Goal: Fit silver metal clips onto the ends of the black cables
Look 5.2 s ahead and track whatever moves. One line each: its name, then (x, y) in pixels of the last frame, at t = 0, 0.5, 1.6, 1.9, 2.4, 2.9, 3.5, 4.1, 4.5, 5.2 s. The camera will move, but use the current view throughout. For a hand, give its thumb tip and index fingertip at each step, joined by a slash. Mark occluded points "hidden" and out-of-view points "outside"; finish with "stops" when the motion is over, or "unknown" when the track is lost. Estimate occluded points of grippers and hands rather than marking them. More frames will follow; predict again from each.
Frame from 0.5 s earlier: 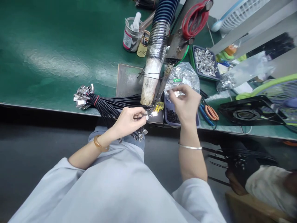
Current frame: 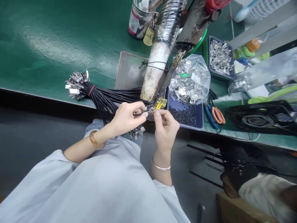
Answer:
black cable: (139, 113) (139, 113) (136, 119) (137, 115) (141, 112) (139, 114) (139, 115) (138, 114) (140, 112) (141, 112)
silver metal clip: (151, 110) (150, 110) (146, 121) (154, 118) (154, 112) (152, 112) (151, 115) (154, 114) (154, 112) (153, 111)
left hand: (143, 114)/(141, 117) (142, 115)/(141, 117) (142, 120)/(142, 125) (146, 119)/(148, 122) (147, 114)/(149, 116) (144, 115)/(141, 118) (144, 117)/(144, 120) (147, 115)/(150, 116) (146, 111)/(150, 115) (147, 110)/(151, 113)
right hand: (154, 111)/(150, 114) (151, 111)/(148, 116) (147, 121)/(145, 125) (181, 107)/(182, 112) (187, 105)/(188, 110) (155, 111)/(150, 117) (157, 111)/(155, 117) (167, 119)/(164, 113) (156, 116)/(156, 117) (155, 112)/(155, 117)

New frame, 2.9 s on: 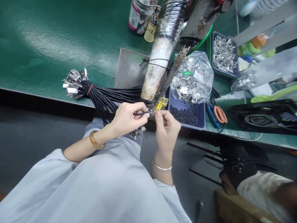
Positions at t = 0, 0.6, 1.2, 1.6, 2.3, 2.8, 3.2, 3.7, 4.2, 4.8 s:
black cable: (140, 113) (140, 115) (139, 113) (140, 112) (142, 111) (134, 116) hidden hidden hidden hidden
silver metal clip: (153, 111) (152, 115) (155, 114) (155, 112) (154, 111) (145, 112) hidden hidden hidden hidden
black cable: hidden hidden hidden hidden hidden hidden hidden (139, 106) (139, 113) (139, 109)
silver metal clip: hidden hidden hidden hidden hidden hidden hidden hidden (181, 106) (160, 113)
left hand: (144, 115)/(142, 118) (145, 117)/(145, 120) (148, 115)/(151, 116) (147, 111)/(151, 115) (147, 110)/(151, 113) (145, 116)/(144, 120) (139, 102)/(136, 107) (140, 105)/(139, 109) (145, 112)/(144, 117) (148, 113)/(146, 118)
right hand: (156, 110)/(151, 116) (158, 110)/(156, 116) (169, 119)/(166, 113) (157, 116)/(158, 117) (156, 112)/(156, 117) (194, 127)/(197, 123) (186, 97)/(189, 101) (176, 107)/(179, 109) (178, 105)/(177, 107) (158, 117)/(161, 118)

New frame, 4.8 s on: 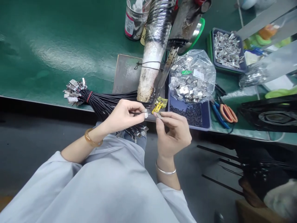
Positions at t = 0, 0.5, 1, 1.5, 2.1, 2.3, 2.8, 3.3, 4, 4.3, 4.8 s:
silver metal clip: (157, 115) (151, 116) (152, 116) (154, 112) (152, 109) (152, 109) (152, 110) (151, 112) (152, 110) stops
left hand: (146, 116)/(144, 121) (145, 120)/(144, 125) (144, 114)/(146, 118) (143, 114)/(148, 117) (145, 109)/(147, 114) (145, 109)/(147, 114) (144, 110)/(147, 116) (143, 113)/(145, 119) (145, 110)/(149, 113) stops
right hand: (156, 119)/(158, 120) (153, 118)/(154, 119) (161, 120)/(162, 121) (158, 118)/(159, 119) (152, 117)/(150, 120) (151, 117)/(151, 120) (150, 117)/(149, 123) (153, 114)/(153, 117) (153, 114)/(154, 117) (153, 112)/(152, 115) (152, 116)/(154, 119)

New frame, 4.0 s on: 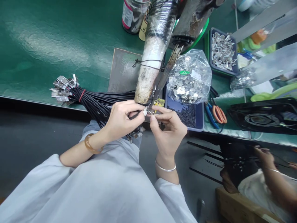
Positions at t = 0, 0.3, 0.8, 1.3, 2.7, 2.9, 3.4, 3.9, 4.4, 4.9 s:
black cable: (135, 114) (135, 113) (135, 114) (134, 116) (130, 120) (131, 122) (131, 118) (131, 116) stops
silver metal clip: (150, 111) (151, 111) (151, 113) (150, 114) (143, 121) (146, 129) (146, 124) (147, 119) (148, 119) (147, 113)
left hand: (142, 111)/(146, 114) (143, 111)/(148, 113) (144, 112)/(148, 115) (142, 113)/(144, 117) (137, 121)/(140, 124) (141, 127)/(140, 131) (140, 122)/(141, 126) (137, 120)/(142, 122) (137, 119)/(143, 121) (139, 116)/(137, 120)
right hand: (150, 116)/(151, 119) (150, 114)/(150, 117) (150, 117)/(151, 120) (150, 116)/(151, 120) (151, 120)/(149, 126) (177, 105)/(176, 111) (166, 101)/(165, 101) (167, 105)/(169, 106) (166, 102)/(166, 102) (163, 113)/(166, 114)

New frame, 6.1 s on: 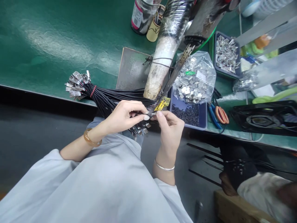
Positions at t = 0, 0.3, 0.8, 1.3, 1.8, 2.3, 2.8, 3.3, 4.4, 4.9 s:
black cable: (138, 113) (138, 112) (142, 111) (144, 111) (143, 112) (142, 112) hidden hidden hidden hidden
silver metal clip: (153, 114) (154, 113) (157, 111) (158, 108) (156, 110) (151, 114) hidden hidden hidden hidden
black cable: hidden hidden hidden hidden hidden hidden (140, 105) (135, 111) (141, 108) (142, 108)
silver metal clip: hidden hidden hidden hidden hidden hidden hidden (183, 107) (158, 110) (157, 107)
left hand: (147, 116)/(146, 120) (149, 114)/(151, 118) (150, 110)/(153, 113) (150, 106)/(155, 111) (149, 110)/(152, 115) (140, 106)/(139, 110) (138, 104)/(135, 109) (147, 113)/(146, 115) (150, 112)/(149, 117) (150, 108)/(150, 113)
right hand: (156, 111)/(153, 118) (155, 114)/(152, 112) (161, 115)/(161, 115) (160, 110)/(159, 114) (158, 114)/(158, 117) (185, 104)/(190, 108) (178, 104)/(179, 106) (181, 106)/(185, 110) (159, 114)/(158, 116) (156, 115)/(156, 118)

